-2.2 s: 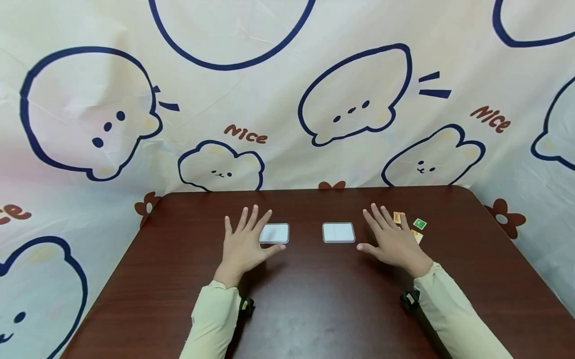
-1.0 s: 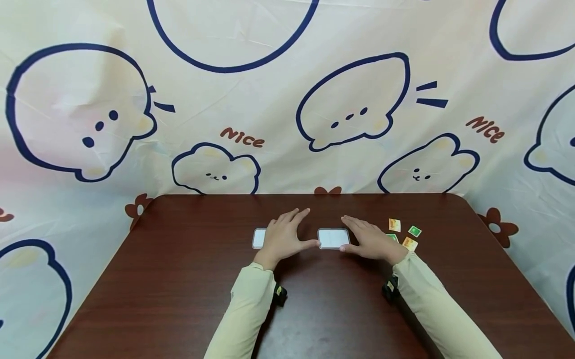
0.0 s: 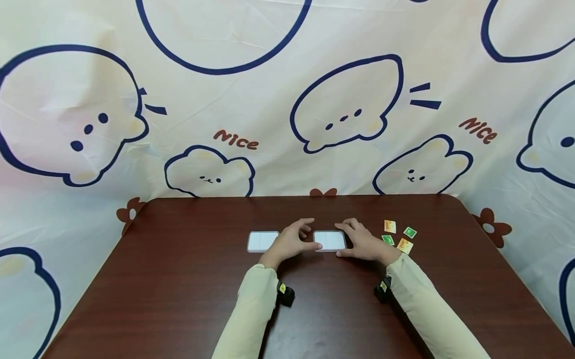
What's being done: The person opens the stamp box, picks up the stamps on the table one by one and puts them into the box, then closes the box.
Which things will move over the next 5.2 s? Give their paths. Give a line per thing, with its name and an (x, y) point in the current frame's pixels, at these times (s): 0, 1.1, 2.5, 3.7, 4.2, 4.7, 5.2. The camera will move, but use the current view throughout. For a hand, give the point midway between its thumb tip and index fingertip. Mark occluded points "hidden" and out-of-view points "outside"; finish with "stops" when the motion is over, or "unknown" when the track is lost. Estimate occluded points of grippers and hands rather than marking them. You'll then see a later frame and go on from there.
clear plastic box lid: (330, 240) (329, 240) (331, 240) (335, 280) (335, 283) (335, 283) (330, 285)
right hand: (330, 238) (330, 241) (336, 243) (338, 279) (339, 282) (338, 282) (339, 271)

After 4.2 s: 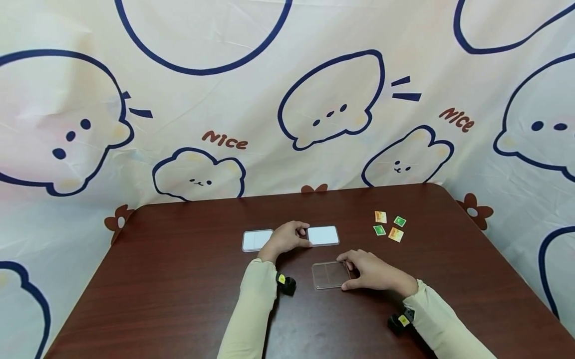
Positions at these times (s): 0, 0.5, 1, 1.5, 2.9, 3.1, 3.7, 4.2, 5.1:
left hand: (306, 235) (306, 235) (304, 231) (292, 225) (234, 235) (236, 238) (238, 240) stops
right hand: (334, 274) (333, 275) (334, 264) (320, 245) (265, 235) (263, 238) (261, 241) stops

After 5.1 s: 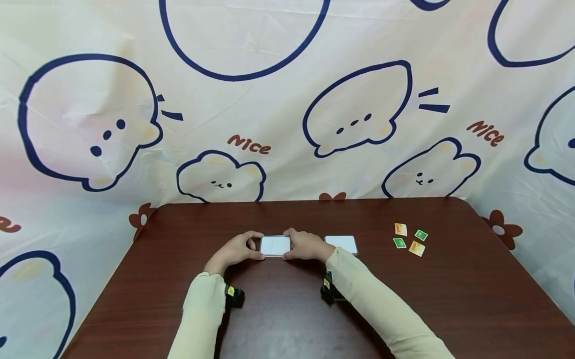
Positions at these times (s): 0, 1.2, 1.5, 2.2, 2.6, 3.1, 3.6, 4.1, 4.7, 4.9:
clear plastic box lid: (276, 245) (276, 246) (277, 246) (279, 260) (279, 274) (276, 287) (277, 291) stops
right hand: (277, 245) (278, 246) (279, 246) (281, 258) (282, 273) (279, 286) stops

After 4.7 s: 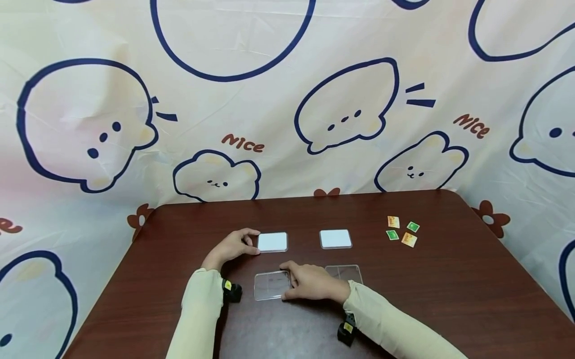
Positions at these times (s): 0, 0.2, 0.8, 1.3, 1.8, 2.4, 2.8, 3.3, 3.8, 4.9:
left hand: (254, 243) (254, 244) (256, 240) (283, 226) (308, 225) (315, 233) (319, 235) stops
right hand: (275, 283) (275, 281) (288, 274) (333, 247) (376, 232) (399, 231) (405, 235) (405, 236) (402, 238) (403, 243)

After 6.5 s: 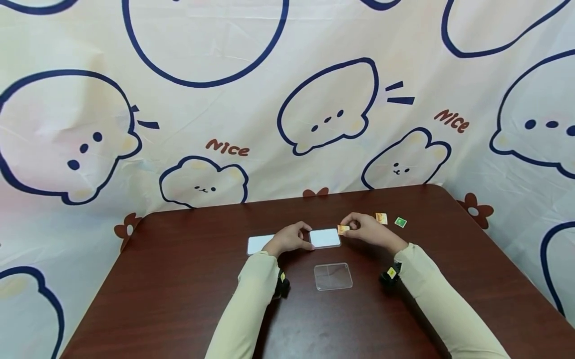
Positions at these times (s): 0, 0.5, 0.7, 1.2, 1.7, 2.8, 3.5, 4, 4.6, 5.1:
orange and yellow stamp: (343, 229) (329, 233) (326, 234) (320, 236) stops
right hand: (338, 230) (323, 233) (319, 235) (314, 236) (313, 236) (357, 216) (375, 215) stops

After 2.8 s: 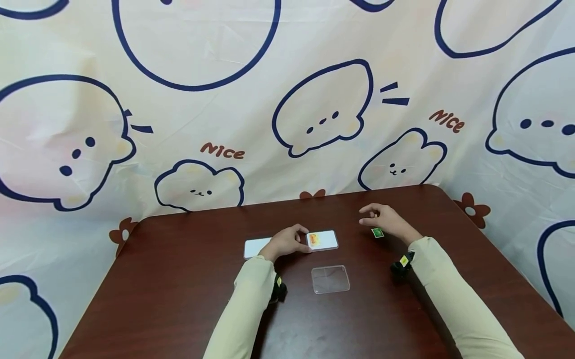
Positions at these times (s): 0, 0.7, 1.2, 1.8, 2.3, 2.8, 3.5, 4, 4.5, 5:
orange and yellow stamp: (378, 219) (378, 219) (378, 219) (378, 219) (376, 217) (362, 218) (341, 226) (331, 234) stops
right hand: (354, 217) (372, 217) (375, 219) (374, 219) (373, 218) (359, 219) (338, 226) (327, 234) stops

